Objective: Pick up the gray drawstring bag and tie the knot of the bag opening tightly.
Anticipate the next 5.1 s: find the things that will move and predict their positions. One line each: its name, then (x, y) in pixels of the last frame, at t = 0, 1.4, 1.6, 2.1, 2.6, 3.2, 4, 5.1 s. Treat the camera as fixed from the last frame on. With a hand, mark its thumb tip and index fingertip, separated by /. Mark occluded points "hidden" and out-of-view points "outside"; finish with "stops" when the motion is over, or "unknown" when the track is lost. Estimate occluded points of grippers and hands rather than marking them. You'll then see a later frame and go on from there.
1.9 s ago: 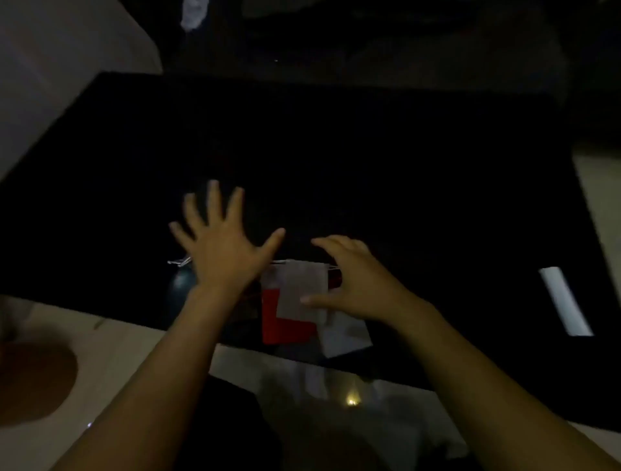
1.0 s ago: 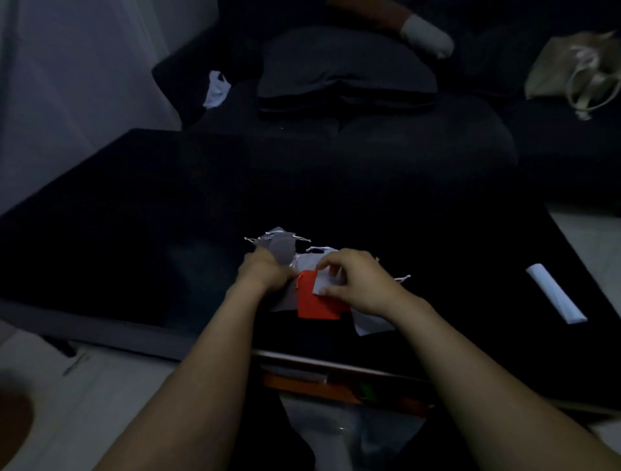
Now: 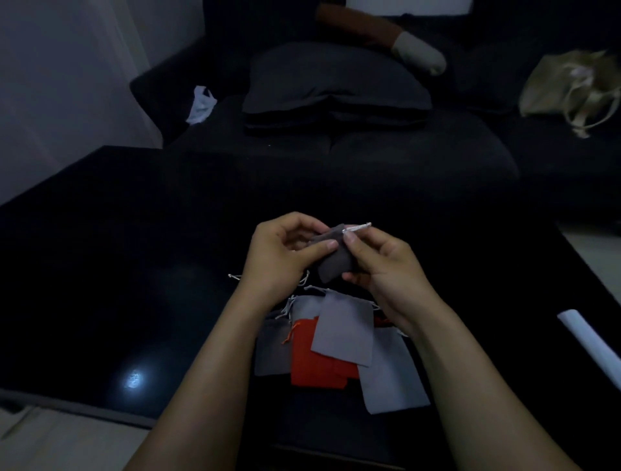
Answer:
small dark gray drawstring bag: (334, 254) (354, 248) (348, 249) (349, 266) (352, 258) (359, 280) (362, 304) (361, 281)
left hand: (334, 247)/(328, 233) (318, 210)/(339, 210) (292, 217)/(308, 214) (310, 202)/(331, 220) (345, 229)/(359, 225) (372, 236)/(386, 244) (376, 257)/(394, 264) (364, 243)/(368, 243)
right hand: (345, 236)/(335, 234) (383, 220)/(369, 221) (389, 219)/(376, 220) (385, 210)/(367, 224) (379, 223)/(370, 217) (391, 226)/(391, 210) (381, 239)/(376, 223) (377, 261)/(371, 244)

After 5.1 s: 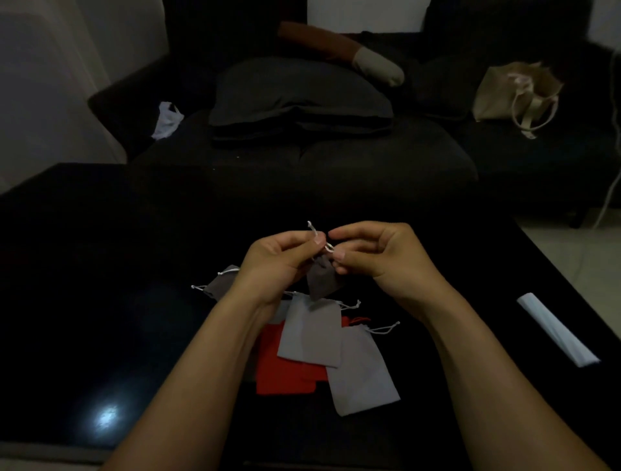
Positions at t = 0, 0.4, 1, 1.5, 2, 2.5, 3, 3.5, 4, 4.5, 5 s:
small dark gray drawstring bag: (322, 278) (338, 285) (335, 293) (335, 278) (326, 259) (339, 266) (323, 248) (329, 252) (322, 271) (307, 272) (305, 296)
left hand: (323, 240)/(328, 239) (327, 249)/(331, 238) (328, 249)/(340, 238) (319, 231)/(325, 220) (291, 213)/(306, 214) (297, 207)/(310, 231) (298, 213)/(315, 224) (321, 253)/(324, 259) (320, 236)/(333, 244) (318, 237)/(325, 247) (320, 263)/(327, 263)
right hand: (337, 256)/(330, 240) (333, 256)/(332, 249) (335, 253)/(321, 251) (343, 230)/(331, 237) (359, 200)/(359, 226) (359, 205)/(369, 232) (318, 263)/(334, 273) (337, 245)/(335, 265) (330, 245)/(324, 255) (329, 250)/(329, 256) (327, 268)/(324, 259)

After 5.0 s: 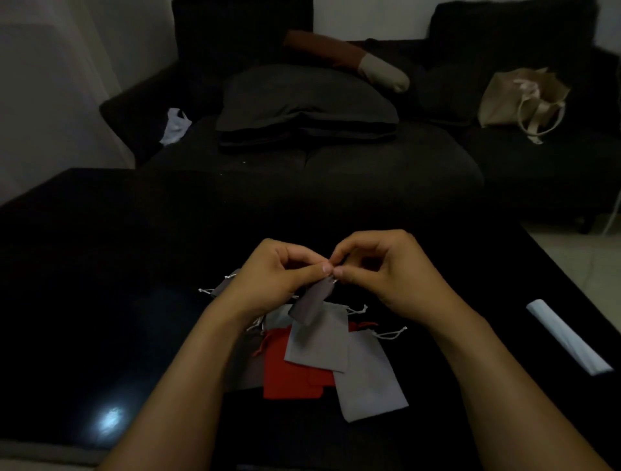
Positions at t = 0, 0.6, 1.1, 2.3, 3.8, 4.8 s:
small dark gray drawstring bag: (312, 300) (316, 296) (320, 290) (337, 287) (338, 290) (335, 268)
left hand: (328, 267)/(334, 267) (329, 266)/(337, 259) (327, 255)/(325, 237) (337, 254)/(344, 241) (341, 255)/(342, 248) (311, 229)/(320, 228)
right hand: (335, 272)/(332, 263) (339, 264)/(342, 269) (356, 266)/(350, 264) (352, 252)/(343, 249) (346, 249)/(338, 264) (345, 240)/(350, 245)

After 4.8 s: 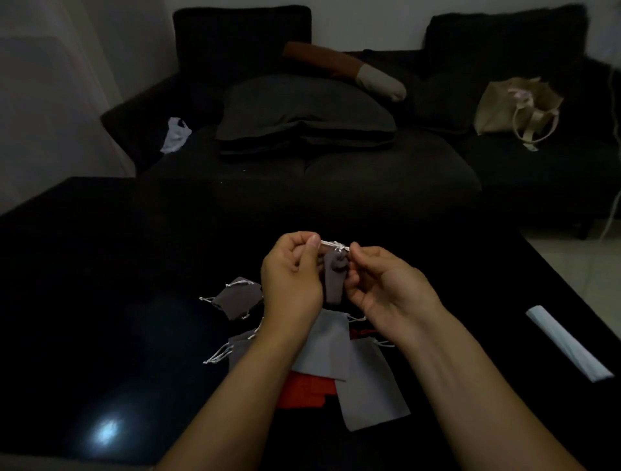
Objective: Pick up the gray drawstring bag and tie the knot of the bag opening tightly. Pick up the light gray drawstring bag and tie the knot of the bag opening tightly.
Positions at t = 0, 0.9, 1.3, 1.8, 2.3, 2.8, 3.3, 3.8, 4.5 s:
small dark gray drawstring bag: (336, 276) (432, 304) (470, 350) (484, 343) (484, 343) hidden hidden hidden hidden
light gray drawstring bag: (323, 345) (323, 345) (323, 345) (318, 350) (298, 346) (319, 272) (323, 265) (304, 269) (321, 285)
left hand: (312, 237)/(320, 237) (396, 292)/(383, 273) (371, 368)/(369, 321) (336, 363)/(341, 300) (292, 359)/(274, 317) (311, 213)/(330, 228) (255, 203)/(300, 239) (235, 206)/(279, 250) (252, 199)/(277, 234)
right hand: (346, 248)/(351, 253) (412, 289)/(416, 295) (447, 332)/(462, 335) (356, 344)/(359, 307) (312, 321)/(318, 313) (336, 249)/(337, 229) (377, 211)/(372, 193) (368, 219)/(358, 215) (393, 214)/(380, 212)

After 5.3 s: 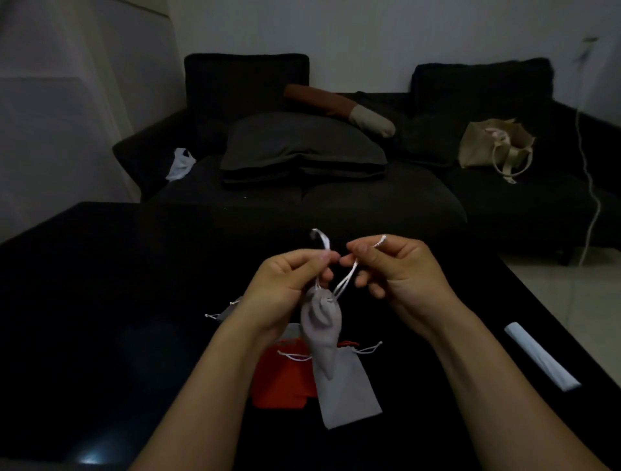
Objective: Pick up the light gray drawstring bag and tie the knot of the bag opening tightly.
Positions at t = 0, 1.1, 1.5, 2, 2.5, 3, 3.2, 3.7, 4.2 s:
light gray drawstring bag: (321, 325) (339, 330) (337, 334) (339, 302) (338, 314) (353, 322) (359, 325) (353, 319) hidden
left hand: (327, 256)/(339, 258) (337, 264)/(346, 272) (337, 291)/(341, 276) (339, 275)/(347, 258) (329, 260)/(335, 249) (330, 264)/(325, 250) (354, 319)/(349, 280) (355, 309)/(354, 297) (359, 314)/(362, 298)
right hand: (357, 246)/(350, 247) (341, 280)/(332, 270) (332, 308)/(344, 309) (340, 255)/(338, 279) (359, 240)/(341, 249) (373, 237)/(362, 251) (366, 242)/(355, 256) (362, 239)/(354, 254) (368, 236)/(359, 251)

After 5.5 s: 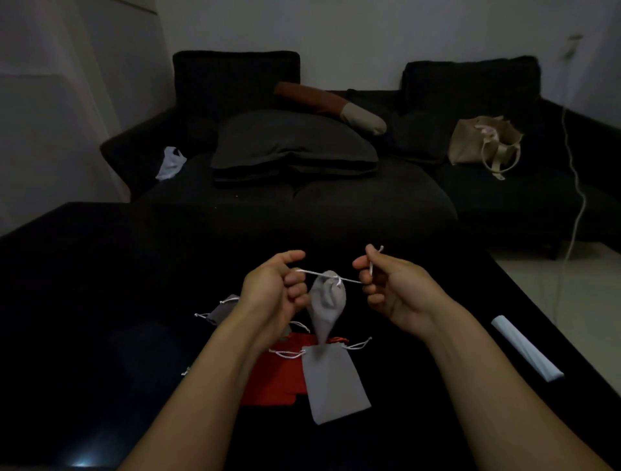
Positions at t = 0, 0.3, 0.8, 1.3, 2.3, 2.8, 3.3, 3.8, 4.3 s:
light gray drawstring bag: (327, 303) (323, 279) (312, 291) (329, 318) (327, 302) (313, 276) (309, 322) (303, 340) (298, 346)
left hand: (290, 277)/(304, 255) (277, 264)/(278, 238) (282, 256)/(287, 235) (319, 275)/(325, 273) (322, 281)/(311, 310) (328, 279)/(327, 300) (313, 272)/(328, 281) (314, 294)/(322, 306) (316, 301)/(321, 313)
right hand: (362, 248)/(353, 267) (357, 245)/(345, 263) (323, 290)/(343, 307) (328, 271)/(331, 290) (322, 285)/(333, 294) (328, 289)/(331, 302) (331, 286)/(327, 297) (315, 299)/(310, 290) (312, 304)/(314, 302)

